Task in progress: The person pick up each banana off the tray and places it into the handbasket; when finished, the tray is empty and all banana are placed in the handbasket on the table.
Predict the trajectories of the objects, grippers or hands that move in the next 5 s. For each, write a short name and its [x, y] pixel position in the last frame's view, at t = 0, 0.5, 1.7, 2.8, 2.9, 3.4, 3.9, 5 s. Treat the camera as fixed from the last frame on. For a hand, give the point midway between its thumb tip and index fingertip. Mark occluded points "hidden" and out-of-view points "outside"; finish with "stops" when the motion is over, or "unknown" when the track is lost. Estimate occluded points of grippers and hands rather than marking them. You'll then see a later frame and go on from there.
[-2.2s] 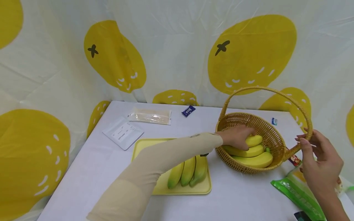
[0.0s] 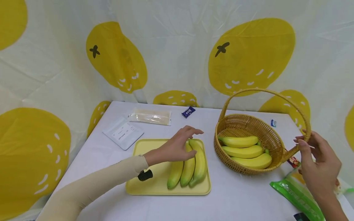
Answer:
yellow banana: [175, 171] [175, 171] [169, 160] [167, 156] [167, 156] [165, 153] [171, 145] [202, 135]
left hand: [203, 144] [191, 157] [170, 159] [169, 157] [169, 157] [168, 155] [173, 147] [206, 136]

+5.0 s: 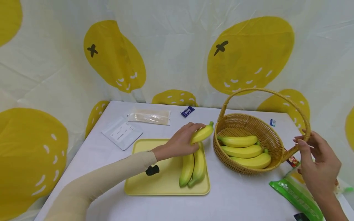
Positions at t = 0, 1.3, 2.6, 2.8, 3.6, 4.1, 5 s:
yellow banana: [201, 135] [242, 133] [246, 131] [245, 133] [236, 134] stops
left hand: [205, 136] [246, 134] [254, 131] [254, 130] [237, 124] [209, 125] [199, 152]

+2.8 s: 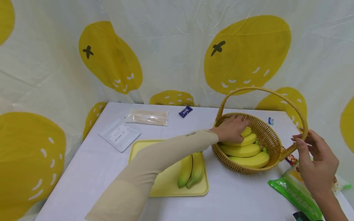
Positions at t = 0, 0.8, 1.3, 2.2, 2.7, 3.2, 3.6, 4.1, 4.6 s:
yellow banana: [243, 133] [234, 134] stops
yellow banana: [186, 166] [186, 166] [186, 166] [186, 166] [186, 164] [182, 164] [174, 161] [170, 157] [171, 157]
left hand: [252, 130] [234, 124] [207, 125] [197, 152] [197, 162] [189, 164] [176, 162] [172, 158] [172, 158]

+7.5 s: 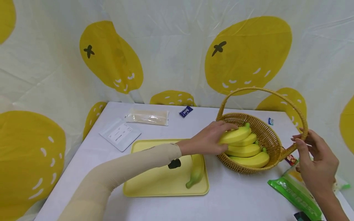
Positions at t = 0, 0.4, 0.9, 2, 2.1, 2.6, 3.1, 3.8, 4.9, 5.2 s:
yellow banana: [235, 136] [245, 138] [248, 139] [244, 143] [241, 143] stops
yellow banana: [197, 165] [197, 165] [197, 165] [197, 165] [197, 165] [197, 165] [197, 165] [198, 164] [186, 160] [187, 157]
left hand: [236, 138] [247, 140] [254, 141] [250, 140] [247, 138] [230, 140] [213, 153] [210, 171] [184, 164] [185, 160]

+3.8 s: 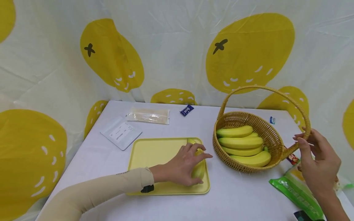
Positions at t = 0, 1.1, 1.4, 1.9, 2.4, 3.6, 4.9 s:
yellow banana: [199, 163] [187, 159] [188, 157] [189, 153] [189, 151] [212, 138] [260, 143]
left hand: [211, 170] [185, 163] [186, 159] [191, 155] [192, 153] [216, 140] [266, 146]

